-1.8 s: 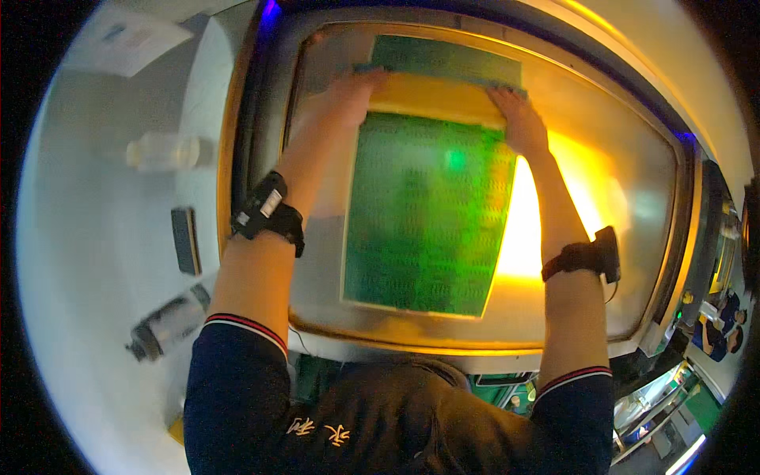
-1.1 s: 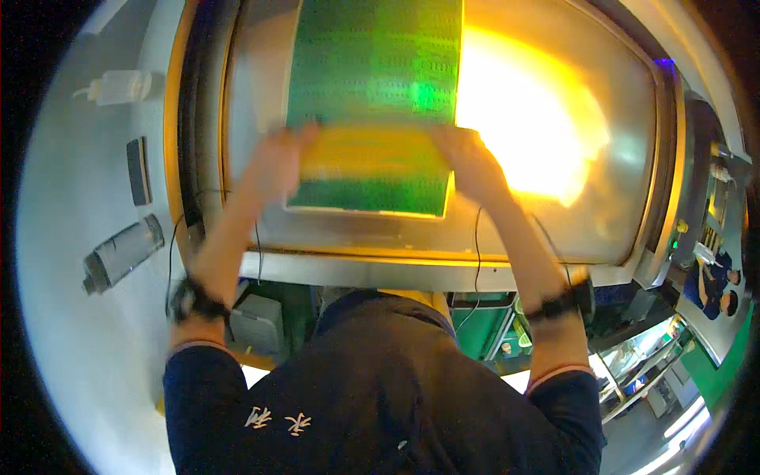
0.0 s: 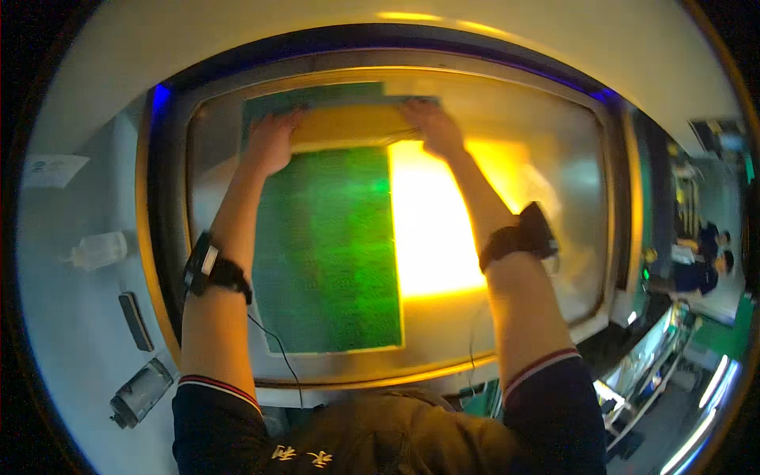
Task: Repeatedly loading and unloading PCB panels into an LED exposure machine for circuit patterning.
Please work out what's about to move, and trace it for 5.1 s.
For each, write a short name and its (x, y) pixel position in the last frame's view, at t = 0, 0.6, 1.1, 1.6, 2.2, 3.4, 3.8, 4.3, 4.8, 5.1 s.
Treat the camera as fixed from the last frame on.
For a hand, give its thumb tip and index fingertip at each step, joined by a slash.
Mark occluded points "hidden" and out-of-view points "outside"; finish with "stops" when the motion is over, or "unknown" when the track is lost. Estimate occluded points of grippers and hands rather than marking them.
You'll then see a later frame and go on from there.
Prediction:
yellow squeegee with blue edge: (350, 122) (363, 339) (448, 347) hidden hidden hidden hidden (439, 301) stops
green PCB panel: (327, 226) (327, 226) (327, 226) (327, 226) (327, 226) (314, 217) (318, 186) (330, 124) stops
lower exposure tray frame with black handle: (398, 226) (398, 226) (398, 226) (398, 226) (398, 226) (413, 180) (419, 135) (419, 135) (419, 135) hidden
upper exposure tray frame with hinged clear lid: hidden hidden hidden hidden hidden hidden hidden hidden (441, 99) (396, 122)
left hand: (295, 130)/(316, 103) (340, 400)/(343, 373) (422, 388)/(422, 376) (391, 359)/(377, 347) (364, 408)/(352, 397) (303, 311)/(279, 289) (335, 318)/(310, 292) (357, 340)/(330, 323) (363, 396)/(345, 383) (322, 387)/(308, 370)
right hand: (435, 126)/(414, 104) (439, 368)/(428, 357) (518, 378)/(513, 367) (614, 312)/(621, 301) (629, 283)/(646, 280) unknown

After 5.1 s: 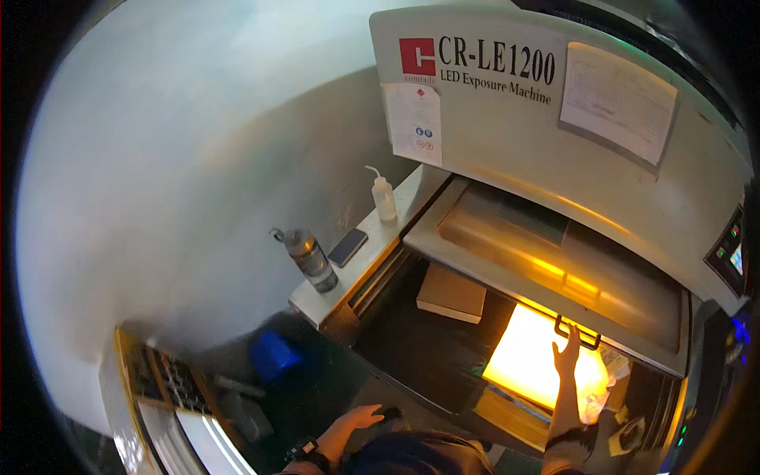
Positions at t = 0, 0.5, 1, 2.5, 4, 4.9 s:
green PCB panel: hidden (501, 262) (501, 262) outside outside outside
upper exposure tray frame with hinged clear lid: (558, 261) (537, 295) (552, 315) (655, 290) stops
left hand: (384, 418)/(379, 405) (360, 387)/(364, 379) (454, 366)/(453, 352) (427, 456)/(442, 462) unknown
right hand: (552, 348)/(570, 329) (521, 410)/(538, 417) (534, 452)/(554, 464) outside outside outside

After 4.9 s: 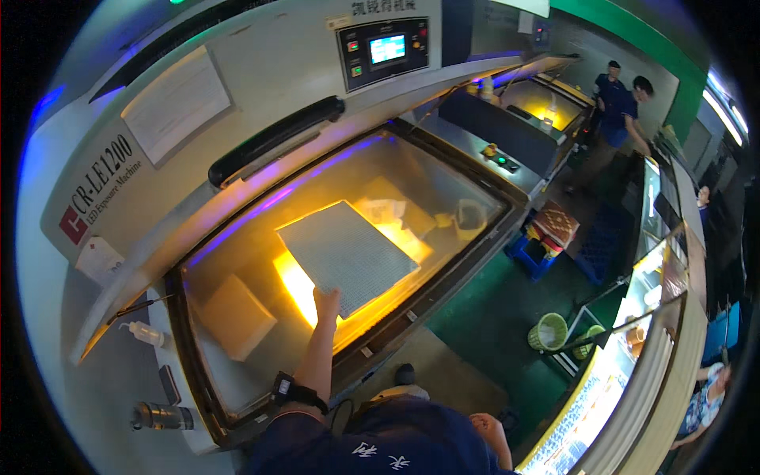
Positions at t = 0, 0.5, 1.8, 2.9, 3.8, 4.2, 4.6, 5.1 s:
yellow squeegee with blue edge: hidden hidden hidden hidden hidden (463, 340) (566, 284) (436, 279)
grey perforated PCB panel: (346, 254) (338, 230) stops
upper exposure tray frame with hinged clear lid: (285, 166) (285, 166) (217, 211) (331, 264) (349, 247) stops
left hand: (338, 288)/(326, 282) (377, 287)/(363, 267) (395, 413)/(375, 415) (370, 382)/(385, 378) (398, 436)/(395, 436) (387, 391)/(379, 383) (369, 330)/(353, 319) (413, 321)/(397, 292)
right hand: (475, 420)/(473, 417) (429, 291)/(427, 287) (287, 154)/(291, 118) (391, 280)/(376, 265) (421, 322)/(420, 316) (508, 350)/(506, 348) (574, 329)/(573, 324) (475, 250)/(458, 248)

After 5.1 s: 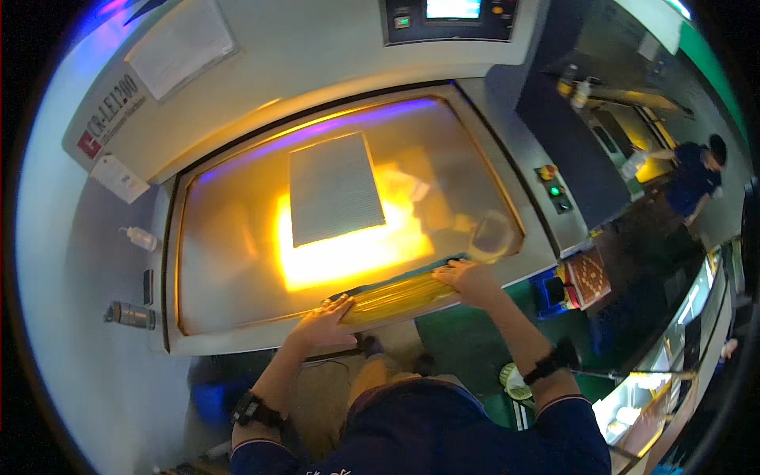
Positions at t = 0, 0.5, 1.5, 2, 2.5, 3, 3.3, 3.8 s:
yellow squeegee with blue edge: (395, 298) (337, 189) (369, 249) (346, 122) (370, 291) (398, 344) (406, 342) hidden
left hand: (352, 330)/(348, 294) (299, 204)/(309, 187) (324, 264)/(334, 241) (305, 140)/(315, 128) (318, 304)/(329, 282) (338, 372)/(357, 346) (360, 376)/(366, 356) (338, 337)/(333, 321)
right hand: (457, 285)/(439, 274) (386, 179)/(371, 170) (428, 242)/(407, 228) (387, 123)/(371, 117) (419, 276)/(402, 266) (456, 330)/(428, 322) (444, 349)/(428, 336) (501, 348)/(495, 340)

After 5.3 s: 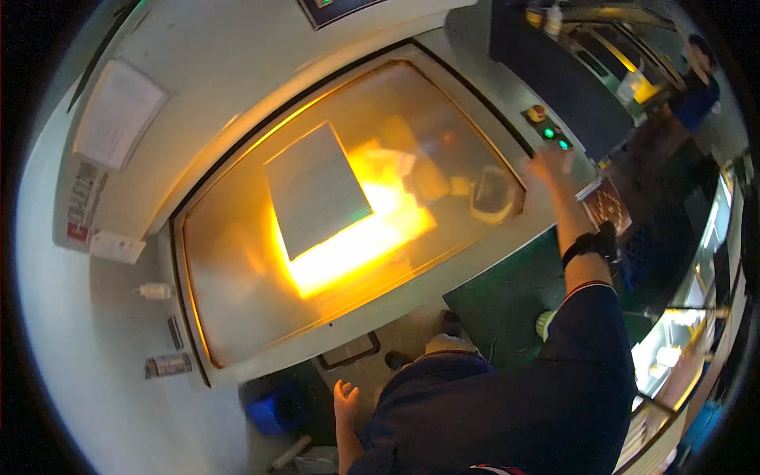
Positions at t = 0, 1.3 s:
left hand: (357, 390)/(339, 381) (274, 357)/(286, 350)
right hand: (521, 166)/(533, 166) (369, 362)/(386, 366)

